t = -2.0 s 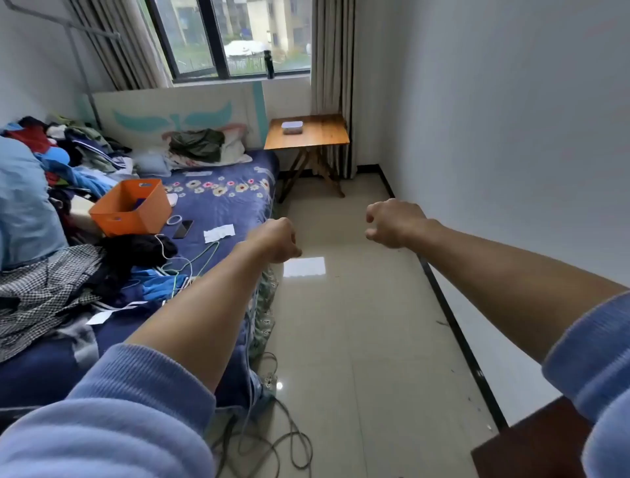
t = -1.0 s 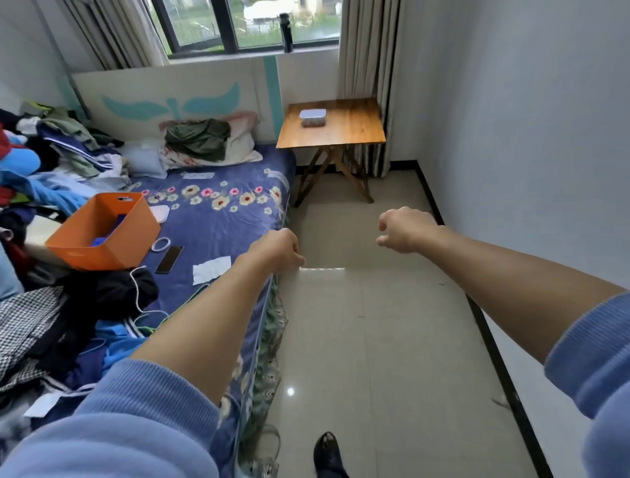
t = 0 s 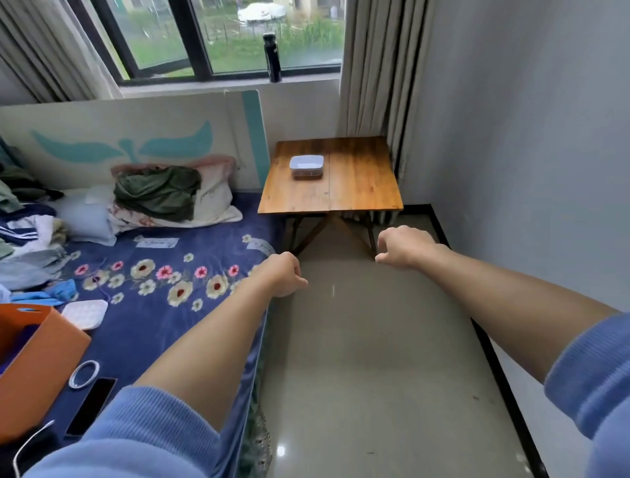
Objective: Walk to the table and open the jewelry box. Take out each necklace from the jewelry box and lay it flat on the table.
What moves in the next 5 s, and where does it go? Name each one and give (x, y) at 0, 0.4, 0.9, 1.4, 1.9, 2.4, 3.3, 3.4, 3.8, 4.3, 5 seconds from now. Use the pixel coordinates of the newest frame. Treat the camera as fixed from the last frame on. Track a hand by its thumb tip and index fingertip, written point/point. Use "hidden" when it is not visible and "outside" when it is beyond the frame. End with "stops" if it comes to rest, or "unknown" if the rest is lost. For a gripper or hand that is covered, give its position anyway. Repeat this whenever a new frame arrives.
left hand: (307, 281)/(299, 282) (289, 200)/(283, 201) (300, 163)/(295, 164) (290, 155)/(286, 157) (285, 155)/(285, 157) (292, 161)/(293, 165) (290, 165)/(289, 170) stops
right hand: (379, 256)/(383, 253) (342, 188)/(348, 187) (336, 153)/(341, 151) (320, 151)/(324, 150) (316, 154)/(320, 153) (314, 160)/(319, 159) (316, 140)/(317, 139) (317, 146)/(319, 144) (314, 146)/(316, 145) (305, 171)/(303, 175) (306, 165)/(306, 164)

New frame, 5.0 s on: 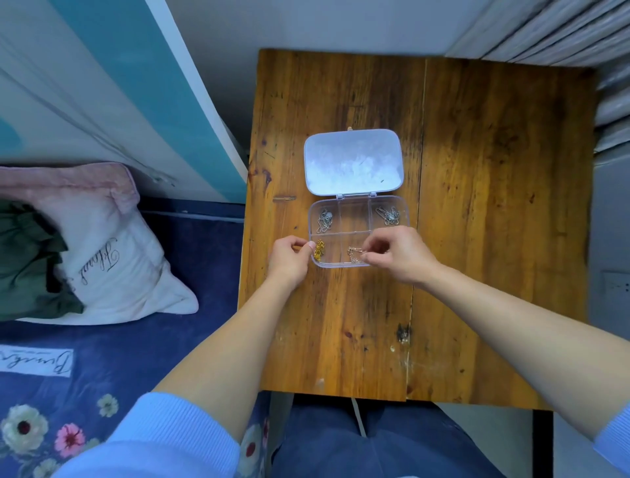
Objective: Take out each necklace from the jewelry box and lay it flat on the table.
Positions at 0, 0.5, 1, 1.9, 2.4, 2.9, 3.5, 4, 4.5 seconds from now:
thin necklace with sparkly cluster pendant: (355, 252) (419, 250) (428, 256) (299, 292) (286, 304) stops
gold necklace with green pendant: (319, 250) (319, 250) (319, 250) (319, 250) (319, 250) (319, 250) (317, 249) (347, 266) (377, 279)
left hand: (311, 240)/(309, 241) (390, 253)/(391, 235) (383, 260)/(382, 263) (259, 252)/(262, 253) (287, 240)/(288, 241) (302, 205)/(298, 211) (315, 206)/(310, 213) (317, 204)/(316, 203) (363, 270)/(360, 268)
right hand: (363, 257)/(363, 254) (439, 253)/(436, 249) (458, 250)/(452, 247) (338, 333)/(337, 340) (282, 353)/(290, 359) (339, 272)/(339, 276) (319, 247)/(323, 247) (367, 273)/(366, 260) (392, 290)/(394, 283)

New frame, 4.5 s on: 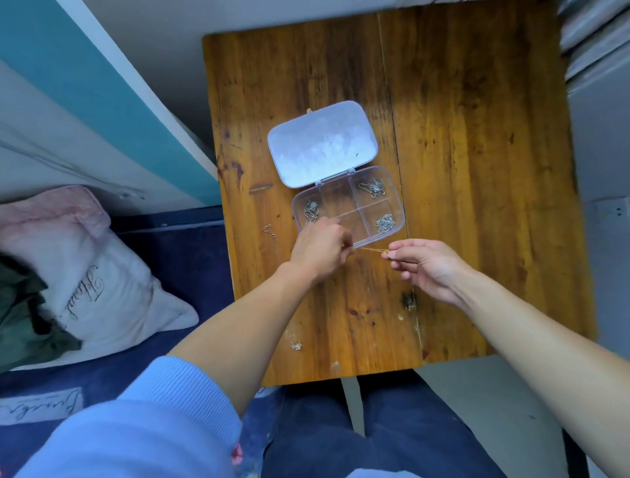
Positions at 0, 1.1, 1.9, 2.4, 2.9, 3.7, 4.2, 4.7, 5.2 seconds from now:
clear plastic jewelry box with white lid: (343, 195) (343, 195) (343, 195) (345, 189) (346, 187) (349, 189) (352, 191) (361, 187) (361, 187)
gold necklace with green pendant: (371, 250) (324, 296) (323, 301) stops
silver necklace with round pendant and charm: (312, 210) (312, 210) (312, 210) (312, 210) (312, 208) (315, 206) (341, 204) (388, 214) (389, 231)
left hand: (354, 244)/(352, 243) (309, 254)/(307, 257) (296, 205)/(301, 219) (301, 202)/(300, 205) (300, 189)/(297, 194) (302, 179)/(303, 189) (306, 182)/(307, 178) (357, 206)/(358, 205) (342, 189)/(342, 215)
right hand: (388, 258)/(388, 250) (345, 351)/(346, 355) (363, 269)/(364, 272) (320, 202)/(318, 199) (318, 202)/(319, 200) (334, 192)/(336, 196) (385, 199)/(383, 192) (430, 214)/(424, 207) (422, 239)/(417, 244)

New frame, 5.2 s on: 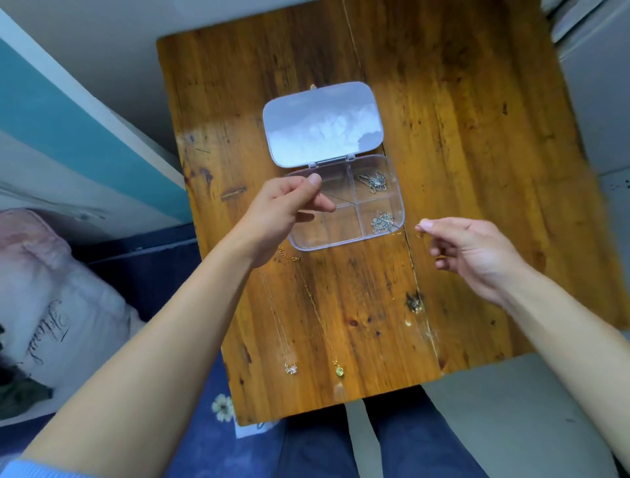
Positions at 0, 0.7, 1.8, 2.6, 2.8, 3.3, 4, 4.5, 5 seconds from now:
silver necklace with round pendant and charm: (379, 219) (358, 311) stops
fine silver necklace with small pendant: (383, 223) (383, 223) (378, 215) (393, 191) (424, 191) (448, 210) (482, 220) (461, 214) (403, 259)
left hand: (319, 177)/(321, 206) (333, 257)/(331, 258) (288, 194)/(287, 205) (299, 212)/(288, 204) (335, 201)/(332, 195) (415, 189)/(406, 185) (463, 209)/(459, 206) (457, 219)/(456, 222) (393, 239)/(395, 248)
right hand: (420, 225)/(414, 233) (378, 356)/(383, 366) (376, 198)/(372, 195) (417, 178)/(406, 186) (444, 182)/(437, 184) (461, 206)/(457, 202) (505, 230)/(505, 225) (506, 229)/(505, 225) (410, 252)/(406, 232)

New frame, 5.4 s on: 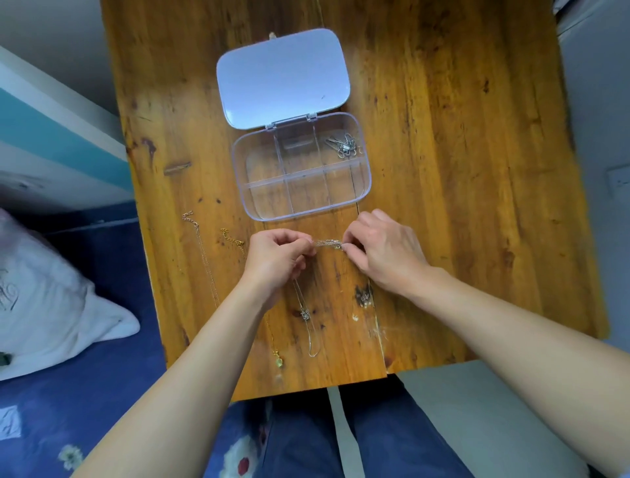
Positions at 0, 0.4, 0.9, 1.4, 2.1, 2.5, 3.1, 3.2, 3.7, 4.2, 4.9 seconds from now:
fine silver necklace with small pendant: (330, 243) (331, 237) (315, 236) (307, 238) (339, 291) (337, 300) stops
thick silver necklace with round pendant: (344, 146) (344, 146) (344, 146) (344, 146) (344, 146) (344, 146) (344, 146) (344, 146) (333, 142) (345, 147) (422, 139)
left hand: (310, 248)/(314, 245) (296, 239)/(300, 240) (277, 240)/(279, 228) (249, 247)/(251, 235) (301, 230)/(306, 225) (312, 230)/(311, 228) (256, 190)/(243, 191) (254, 193)/(245, 189) (254, 192)/(248, 190) (248, 172)/(241, 157) (380, 143)/(370, 152)
right hand: (344, 243)/(350, 244) (362, 233)/(363, 231) (350, 237)/(356, 238) (341, 234)/(350, 236) (372, 355)/(368, 355) (344, 357)/(360, 362) (345, 162)/(346, 162) (337, 139)/(334, 136) (333, 133)/(337, 126) (387, 136)/(387, 139) (466, 116)/(469, 117)

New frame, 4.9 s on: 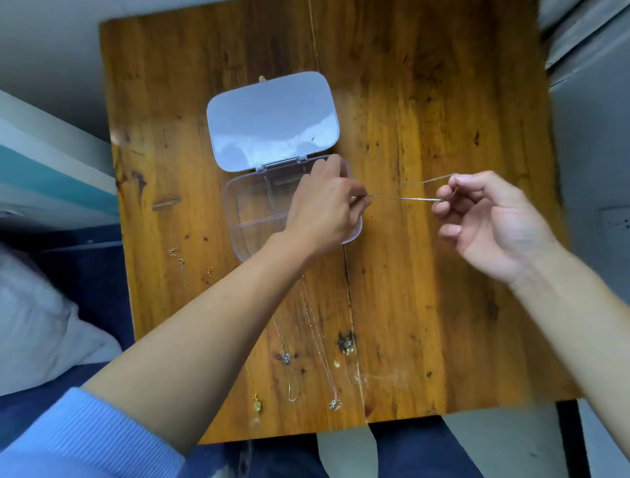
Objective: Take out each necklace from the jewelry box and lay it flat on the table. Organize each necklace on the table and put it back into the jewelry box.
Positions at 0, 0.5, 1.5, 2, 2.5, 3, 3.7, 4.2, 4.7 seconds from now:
clear plastic jewelry box with white lid: (288, 189) (288, 189) (288, 189) (288, 189) (279, 190) (272, 183) stops
fine silver necklace with small pendant: (318, 340) (318, 340) (318, 340) (318, 340) (318, 340) (318, 340) (311, 327) (278, 224) (320, 227)
thick silver necklace with round pendant: (408, 198) (391, 228) (353, 340) (342, 355) stops
left hand: (368, 195)/(359, 201) (332, 182)/(330, 220) (336, 267)/(331, 263) (280, 261)/(272, 265) (222, 241)/(223, 235) (233, 253)/(232, 266) (270, 302)/(262, 307) (276, 308)/(254, 308) (275, 317)/(259, 321)
right hand: (452, 181)/(454, 184) (443, 230)/(449, 243) (369, 387)/(370, 393) (379, 351)/(386, 358) (345, 196)/(346, 196) (334, 229)/(344, 255) (313, 322)/(321, 329) (299, 202)/(280, 203) (330, 218)/(321, 221)

